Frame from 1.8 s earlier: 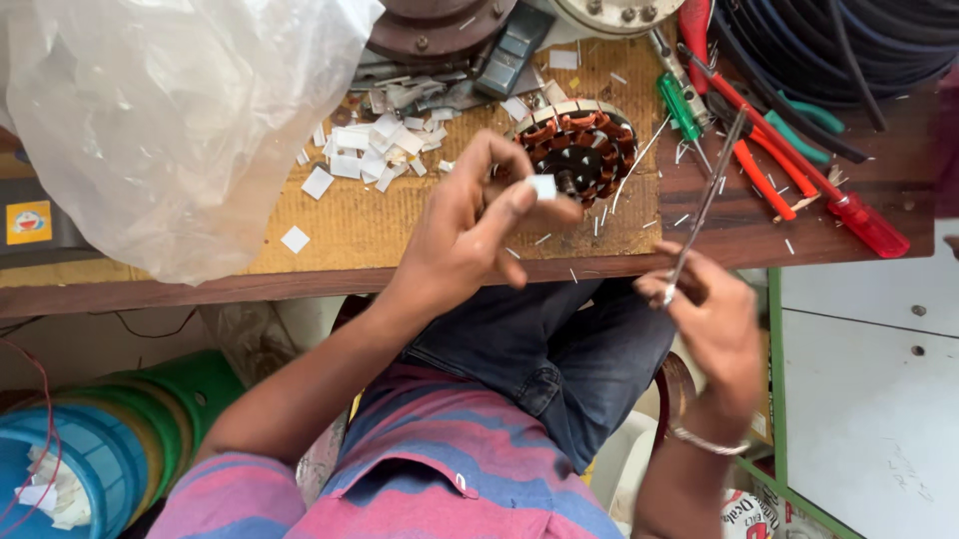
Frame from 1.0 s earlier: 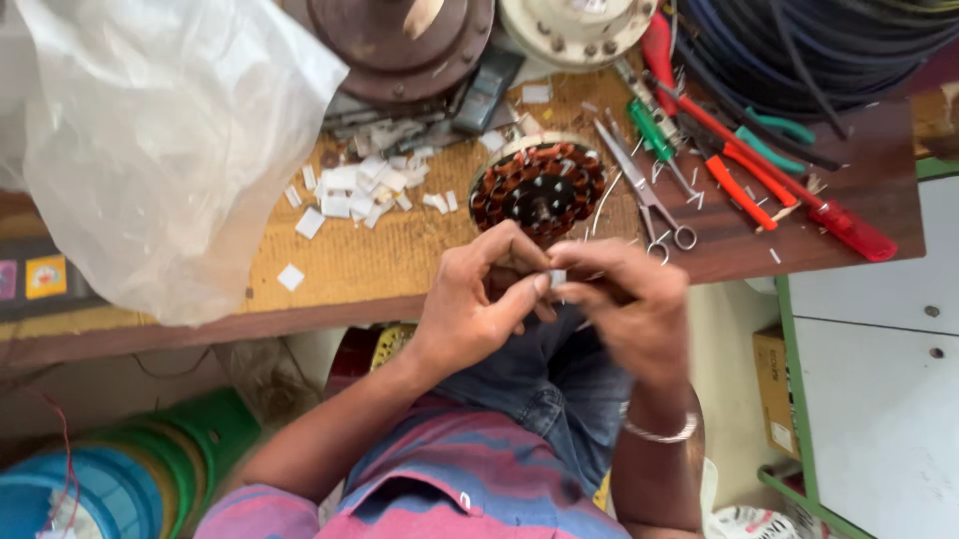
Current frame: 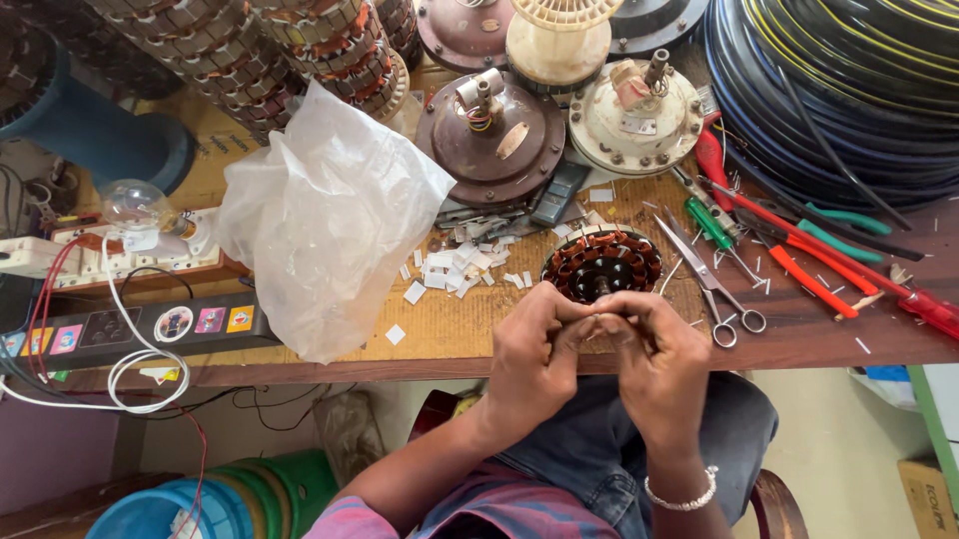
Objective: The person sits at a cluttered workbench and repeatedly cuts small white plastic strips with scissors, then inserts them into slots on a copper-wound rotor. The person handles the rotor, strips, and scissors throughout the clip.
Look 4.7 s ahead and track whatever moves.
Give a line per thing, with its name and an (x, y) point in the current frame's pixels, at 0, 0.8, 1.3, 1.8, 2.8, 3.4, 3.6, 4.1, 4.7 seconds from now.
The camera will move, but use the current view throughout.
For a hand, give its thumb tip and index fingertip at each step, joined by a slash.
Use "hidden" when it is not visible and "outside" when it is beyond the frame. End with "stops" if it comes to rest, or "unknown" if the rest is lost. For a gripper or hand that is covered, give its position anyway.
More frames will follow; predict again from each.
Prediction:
small white plastic strip: (590, 308) (607, 319) (607, 347) (610, 330) (603, 339) (645, 339) (697, 288) (667, 264) (628, 237)
left hand: (588, 317)/(581, 312) (593, 329)/(598, 315) (595, 349)/(599, 339) (589, 337)/(594, 326) (597, 370)/(597, 337) (606, 346)/(607, 295) (581, 294)/(581, 236) (572, 259)/(597, 245) (597, 253)/(595, 207)
right hand: (604, 311)/(607, 303) (613, 323)/(620, 310) (611, 351)/(618, 342) (613, 341)/(626, 329) (615, 343)/(618, 336) (666, 339)/(664, 330) (698, 286)/(709, 276) (671, 263)/(677, 265) (638, 235)/(645, 231)

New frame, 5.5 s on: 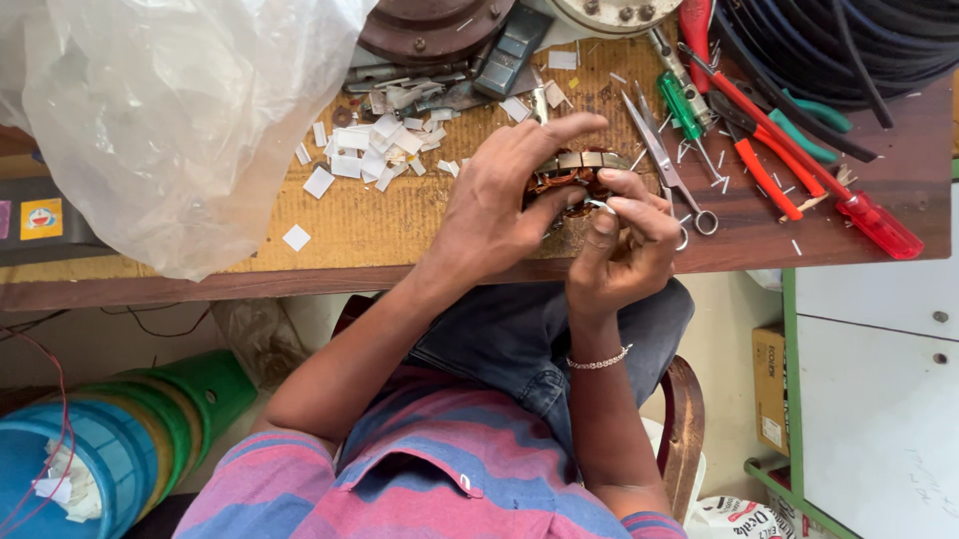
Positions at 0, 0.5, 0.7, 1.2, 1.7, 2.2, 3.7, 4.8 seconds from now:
copper-wound rotor: (578, 177) (569, 186) (574, 182) (571, 186) (573, 197) (579, 205) (573, 221) (565, 233)
small white plastic strip: (601, 205) (628, 195) (621, 179) (600, 184) (605, 205) (600, 220) (587, 234) (575, 266)
left hand: (576, 192)/(594, 128) (576, 196)/(592, 152) (578, 198)/(597, 149) (581, 200)/(596, 152) (588, 213)/(600, 144) (594, 231)/(600, 183) (591, 257)/(585, 191) (578, 273)/(558, 224)
right hand: (602, 214)/(622, 203) (629, 196)/(651, 194) (624, 180)/(646, 180) (607, 184)/(617, 179) (614, 205)/(626, 195) (613, 220)/(617, 220) (575, 234)/(610, 189) (564, 266)/(591, 236)

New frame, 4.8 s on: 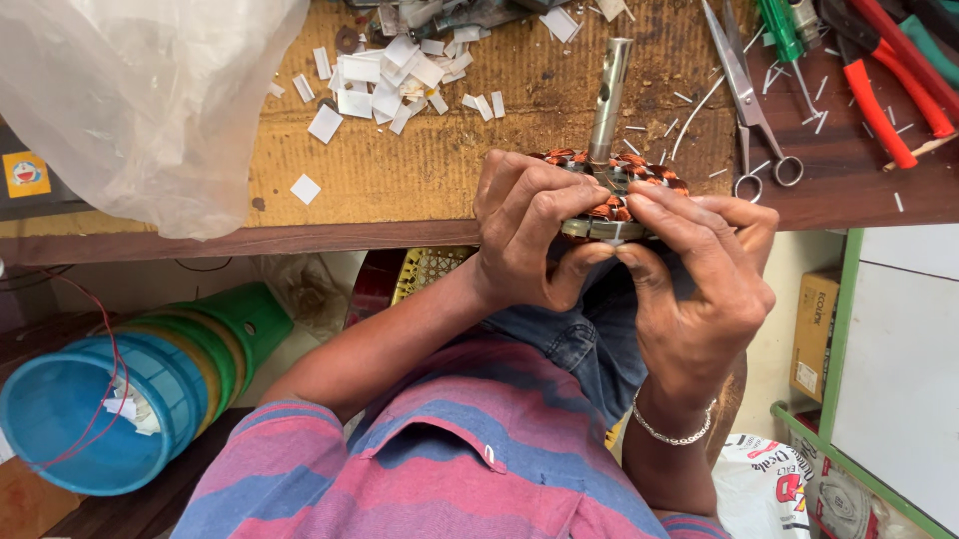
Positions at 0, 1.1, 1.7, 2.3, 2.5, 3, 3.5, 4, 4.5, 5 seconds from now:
steel scissors: (748, 108) (748, 108) (748, 108) (748, 108) (748, 108) (748, 108) (748, 108) (776, 149) (749, 181) (784, 221)
copper-wound rotor: (605, 198) (605, 188) (621, 189) (620, 188) (628, 170) (626, 125) (634, 100) (623, 84) stops
small white plastic strip: (614, 241) (620, 218) (635, 204) hidden hidden hidden hidden hidden hidden hidden
small white plastic square: (304, 189) (304, 189) (304, 189) (304, 189) (304, 189) (304, 189) (304, 189) (308, 201) (312, 214) (553, 163)
left hand: (618, 251)/(598, 186) (623, 240)/(594, 191) (631, 232)/(623, 169) (624, 240)/(636, 176) (604, 202)/(622, 111) (614, 152)/(656, 65) (646, 114)/(670, 38) (425, 166)/(400, 113) (308, 248)/(294, 225) (523, 165)/(529, 142)
right hand: (600, 239)/(638, 203) (610, 220)/(637, 200) (626, 217)/(657, 189) (641, 227)/(669, 187) (675, 185)/(699, 140) (632, 168)/(677, 117) (680, 127)/(686, 95) (737, 204)/(763, 172) (717, 264)/(741, 219) (661, 309)/(672, 240)

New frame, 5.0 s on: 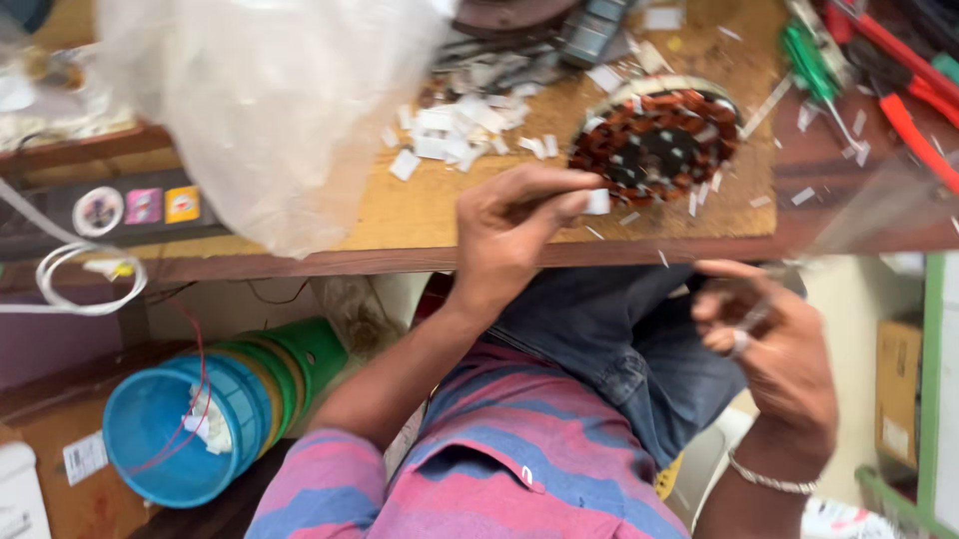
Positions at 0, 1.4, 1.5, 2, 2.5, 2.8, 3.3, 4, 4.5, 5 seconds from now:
steel scissors: (817, 252) (731, 238) (731, 242) (692, 263) (693, 251) (699, 259) (776, 249) (792, 112) (784, 128) (784, 128)
small white plastic square: (596, 201) (658, 225) (665, 242) (710, 208) (708, 213) (714, 218) (698, 183) (641, 305) (630, 267) (635, 295)
left hand: (571, 201)/(576, 182) (642, 219)/(642, 218) (651, 232)/(653, 218) (693, 200)/(695, 184) (695, 202)/(698, 189) (704, 207)/(702, 195) (669, 176)/(672, 169) (628, 286)/(631, 276) (621, 263)/(619, 257) (622, 297)/(625, 294)
right hand: (701, 336)/(710, 272) (655, 345)/(656, 289) (656, 347)/(657, 284) (637, 391)/(620, 302) (640, 382)/(627, 297) (649, 393)/(626, 301) (697, 334)/(688, 298) (786, 186)/(794, 141) (638, 278)/(650, 257) (635, 294)/(646, 280)

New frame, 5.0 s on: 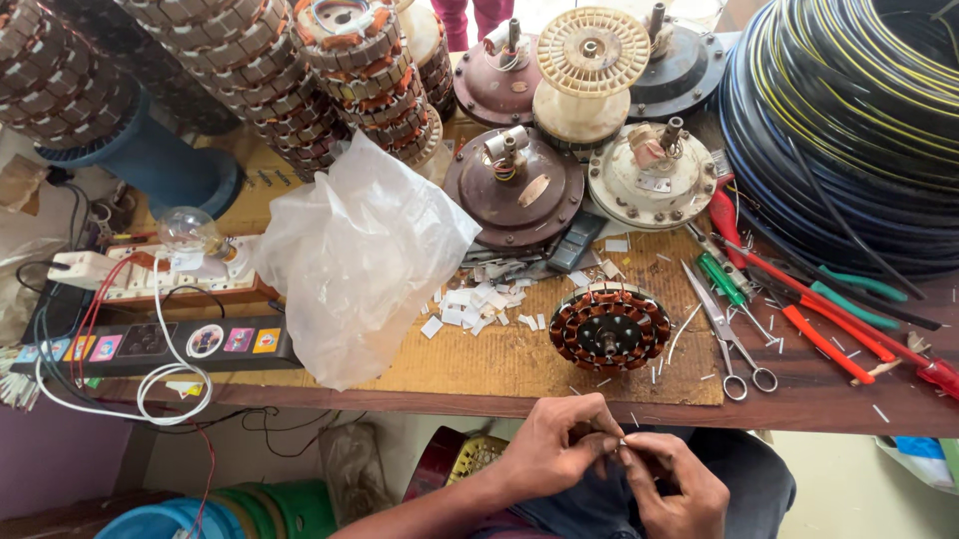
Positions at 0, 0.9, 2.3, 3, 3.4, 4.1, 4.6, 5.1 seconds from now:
small white plastic square: (620, 443) (617, 443) (621, 399) (606, 416) (601, 411) (618, 426) (630, 437) (691, 400)
left hand: (610, 444)/(612, 441) (609, 434)/(610, 440) (604, 405)/(606, 388) (595, 418)/(597, 412) (591, 416)/(587, 403) (594, 416)/(595, 396) (617, 451)/(625, 428) (615, 398)/(611, 352)
right hand: (627, 451)/(634, 438) (625, 449)/(630, 434) (626, 398)/(639, 383) (606, 422)/(615, 412) (611, 413)/(615, 398) (610, 414)/(619, 402) (646, 441)/(642, 433) (690, 397)/(700, 396)

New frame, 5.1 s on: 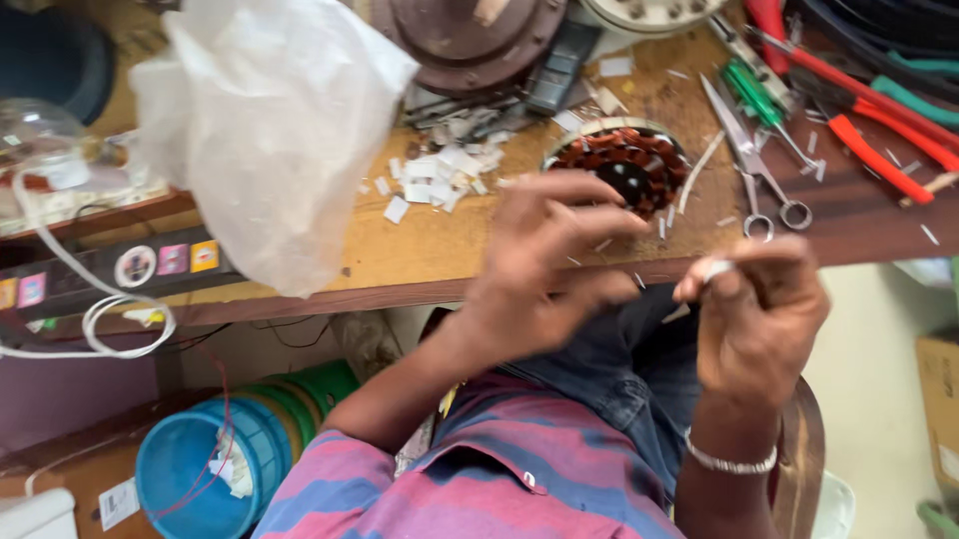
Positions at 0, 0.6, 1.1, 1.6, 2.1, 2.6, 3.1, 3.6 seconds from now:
copper-wound rotor: (617, 169) (611, 183) (626, 207) (629, 223) (624, 230) (625, 230) (626, 226) (627, 241)
small white plastic square: (716, 271) (638, 148) (645, 202) (643, 230) (641, 237) (635, 243) (636, 233) hidden
left hand: (623, 287)/(619, 229) (618, 182)/(619, 121) (626, 217)/(640, 169) (630, 238)/(645, 196) (629, 246)/(639, 193) (627, 250)/(635, 208) (629, 242)/(628, 204) (621, 267)/(630, 227)
right hand: (717, 268)/(728, 264) (653, 145)/(656, 142) (649, 198)/(662, 198) (643, 220)/(660, 228) (644, 233)/(657, 231) (643, 237)/(651, 238) (646, 233)/(638, 236) (628, 252)/(634, 245)

